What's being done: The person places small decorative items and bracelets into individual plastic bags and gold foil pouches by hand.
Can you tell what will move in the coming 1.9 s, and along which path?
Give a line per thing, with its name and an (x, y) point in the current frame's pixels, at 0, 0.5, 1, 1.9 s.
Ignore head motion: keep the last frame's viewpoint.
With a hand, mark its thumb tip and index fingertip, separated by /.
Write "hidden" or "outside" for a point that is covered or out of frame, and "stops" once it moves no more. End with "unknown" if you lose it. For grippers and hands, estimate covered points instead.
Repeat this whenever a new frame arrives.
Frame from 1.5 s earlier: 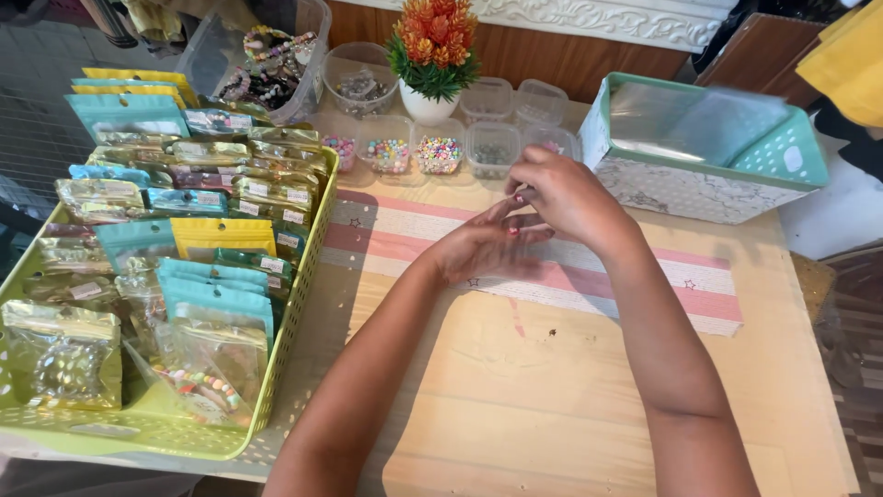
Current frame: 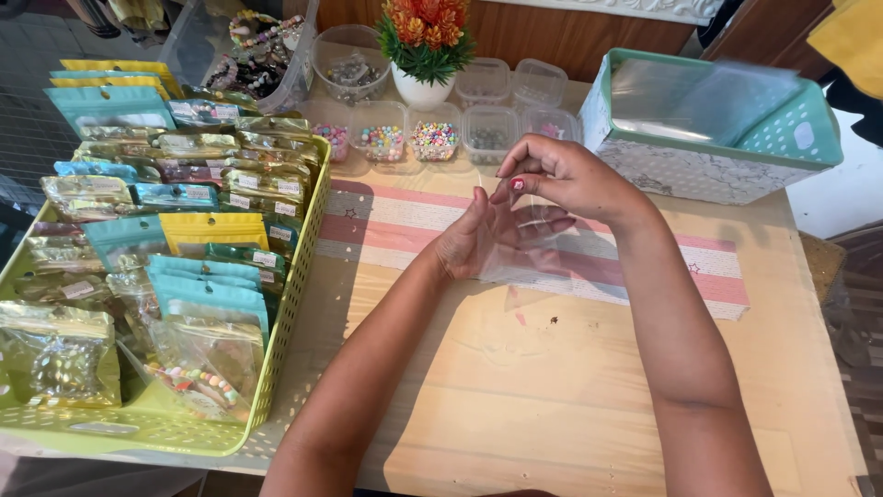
small clear plastic bag: (527, 242) (534, 237) (534, 230) (524, 216)
left hand: (471, 186)/(545, 174) (547, 240)/(533, 157) (545, 242)/(545, 170) (544, 248)/(534, 178)
right hand: (514, 181)/(506, 177) (537, 212)/(522, 198) (552, 213)/(532, 194) (548, 221)/(513, 176)

